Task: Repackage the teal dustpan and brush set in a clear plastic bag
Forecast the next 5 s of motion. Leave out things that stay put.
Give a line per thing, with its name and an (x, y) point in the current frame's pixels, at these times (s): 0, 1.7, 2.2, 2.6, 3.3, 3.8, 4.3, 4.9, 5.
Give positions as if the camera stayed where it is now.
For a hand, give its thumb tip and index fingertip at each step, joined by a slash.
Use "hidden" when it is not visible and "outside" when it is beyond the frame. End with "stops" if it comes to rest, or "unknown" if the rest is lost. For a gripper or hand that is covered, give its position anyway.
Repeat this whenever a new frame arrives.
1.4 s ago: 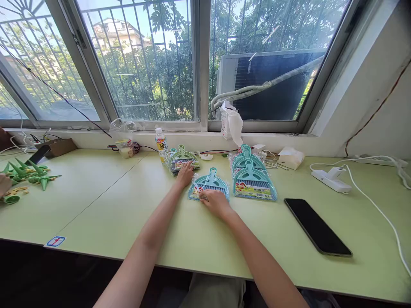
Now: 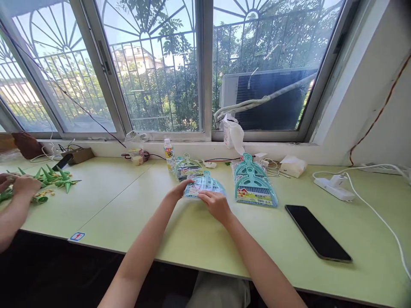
yellow printed label card: (202, 192) (206, 186) (213, 186) (210, 189) (214, 194) (214, 193) (212, 196) (214, 192) (214, 191)
clear plastic bag: (204, 187) (204, 185) (205, 186) (205, 185) (207, 185) (203, 181) (184, 171) (153, 179) (152, 187)
right hand: (202, 198)/(196, 196) (215, 186)/(217, 187) (219, 187)/(219, 188) (215, 188)/(215, 190) (217, 188)/(223, 190) (215, 188)/(220, 189) (212, 189)/(217, 189) (215, 185)/(221, 188) (217, 184)/(222, 187)

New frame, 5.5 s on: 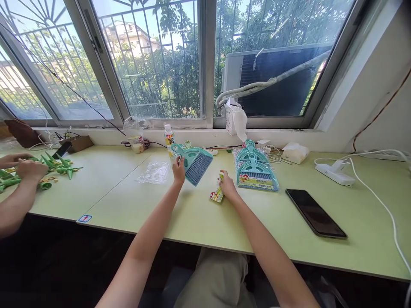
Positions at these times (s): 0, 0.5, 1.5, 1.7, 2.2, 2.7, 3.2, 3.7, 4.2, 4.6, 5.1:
teal dustpan: (194, 163) (191, 163) (214, 168) (214, 167) (195, 164) (189, 192) (189, 192) (190, 191) (189, 188) (195, 192) (209, 199)
teal hand brush with blue bristles: (195, 163) (192, 163) (216, 168) (218, 167) (213, 176) (220, 197) (219, 196) (219, 197) (220, 194) (215, 194) (210, 199)
yellow printed label card: (218, 189) (216, 195) hidden hidden (219, 174) stops
left hand: (182, 157)/(183, 156) (181, 156)/(181, 156) (213, 174)/(214, 168) (213, 175)/(213, 171) (181, 153)/(184, 156) (191, 171)/(187, 175) (192, 175)/(188, 178) (192, 175)/(185, 180) (187, 174)/(182, 179) (191, 176)/(186, 181) (204, 181)/(200, 186)
right hand: (222, 183)/(219, 170) (214, 182)/(213, 183) (215, 173)/(215, 173) (215, 173)/(216, 173) (216, 168)/(218, 171) (215, 184)/(221, 187) (219, 182)/(223, 185) (216, 187)/(222, 188) (219, 184)/(223, 184) (215, 180)/(219, 182) (209, 187)/(213, 187)

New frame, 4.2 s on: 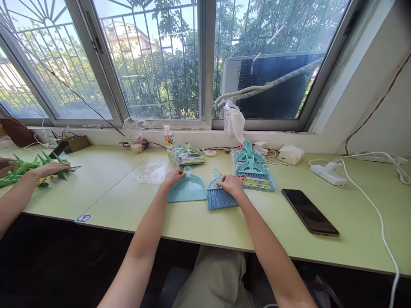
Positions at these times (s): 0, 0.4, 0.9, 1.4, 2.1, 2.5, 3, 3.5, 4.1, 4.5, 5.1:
teal dustpan: (188, 188) (194, 192) (208, 199) (208, 198) (211, 199) (211, 199) (214, 199) (211, 191) (194, 163) stops
teal hand brush with blue bristles: (219, 193) (214, 194) (209, 199) (209, 198) (210, 198) (211, 198) (213, 198) (210, 190) (194, 163) stops
yellow printed label card: (218, 173) (218, 173) (218, 173) (218, 173) (218, 173) (218, 173) (218, 173) (218, 173) (218, 173) (210, 178) (208, 186)
left hand: (186, 174)/(182, 179) (190, 177)/(186, 181) (203, 181)/(199, 186) (200, 178)/(205, 175) (202, 182)/(208, 178) (202, 182)/(206, 179) (202, 182)/(207, 181) (206, 172)/(207, 173) (194, 168)/(191, 163) (191, 167)/(185, 160) (192, 170)/(187, 164)
right hand: (218, 184)/(222, 184) (214, 180)/(217, 182) (208, 186)/(212, 187) (206, 186)/(210, 187) (206, 186)/(210, 187) (207, 185)/(210, 187) (209, 187)/(211, 187) (210, 179)/(214, 180) (220, 172)/(218, 167) (212, 186)/(208, 183) (214, 192)/(213, 185)

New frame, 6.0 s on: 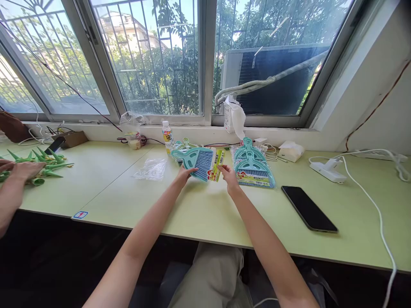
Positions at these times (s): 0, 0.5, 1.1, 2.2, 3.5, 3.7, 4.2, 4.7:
teal dustpan: (198, 162) (204, 163) stops
teal hand brush with blue bristles: (198, 161) (204, 162) (204, 161) (206, 162) stops
clear plastic bag: (150, 169) (150, 169) (150, 169) (150, 169) (150, 169) (150, 169) (153, 168) (152, 156)
left hand: (198, 168)/(192, 161) (207, 173)/(201, 161) (207, 172)/(202, 162) (210, 175)/(207, 163) (202, 167)/(202, 164) (179, 157)/(180, 160) (169, 172)/(166, 172) (163, 160)/(166, 155)

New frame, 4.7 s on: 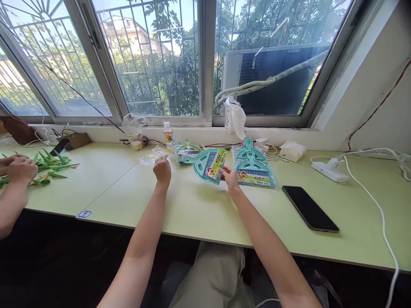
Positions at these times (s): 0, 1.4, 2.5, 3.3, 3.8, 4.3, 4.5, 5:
teal dustpan: (208, 165) (213, 158) (206, 165) (206, 166) (212, 161) (210, 163) (209, 163) (204, 166)
teal hand brush with blue bristles: (207, 163) (211, 156) (205, 164) (205, 164) (210, 160) (209, 161) (208, 162) (203, 164)
clear plastic bag: (154, 157) (178, 154) (181, 154) (184, 153) (186, 153) (185, 158) (187, 159) (189, 159)
left hand: (165, 161)/(167, 155) (182, 166)/(181, 162) (179, 167)/(183, 159) (188, 166)/(192, 156) (185, 158)/(176, 150) (180, 158)/(173, 155) (181, 157)/(176, 152) (185, 159)/(182, 157)

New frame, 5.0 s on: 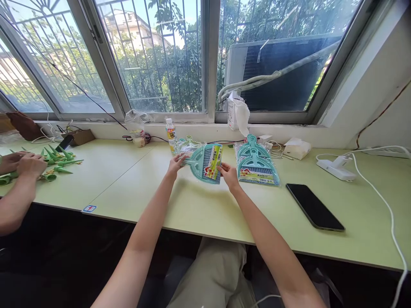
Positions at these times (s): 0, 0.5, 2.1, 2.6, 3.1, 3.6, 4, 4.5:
teal dustpan: (205, 163) (214, 158) (216, 154) (221, 154) (216, 155) (221, 155) (212, 154) (211, 154)
teal hand brush with blue bristles: (205, 161) (212, 156) (214, 152) (220, 152) (215, 154) (220, 153) (211, 153) (210, 153)
yellow printed label card: (214, 163) (221, 158) (221, 161) (226, 162) (221, 163) (226, 162) (217, 161) (215, 161)
clear plastic bag: (191, 156) (193, 152) (212, 150) (219, 154) (215, 155) (221, 157) (212, 156) (211, 156)
left hand: (187, 156)/(184, 153) (169, 150)/(168, 151) (213, 165)/(204, 154) (220, 171)/(213, 161) (212, 163)/(210, 161) (218, 167)/(217, 166) (209, 165)/(207, 162) (210, 165)/(205, 161)
right hand: (215, 166)/(216, 164) (220, 163)/(222, 162) (223, 161)/(226, 161) (229, 159)/(230, 159) (224, 161)/(226, 161) (227, 161)/(229, 159) (229, 160)/(224, 160) (219, 173)/(221, 167)

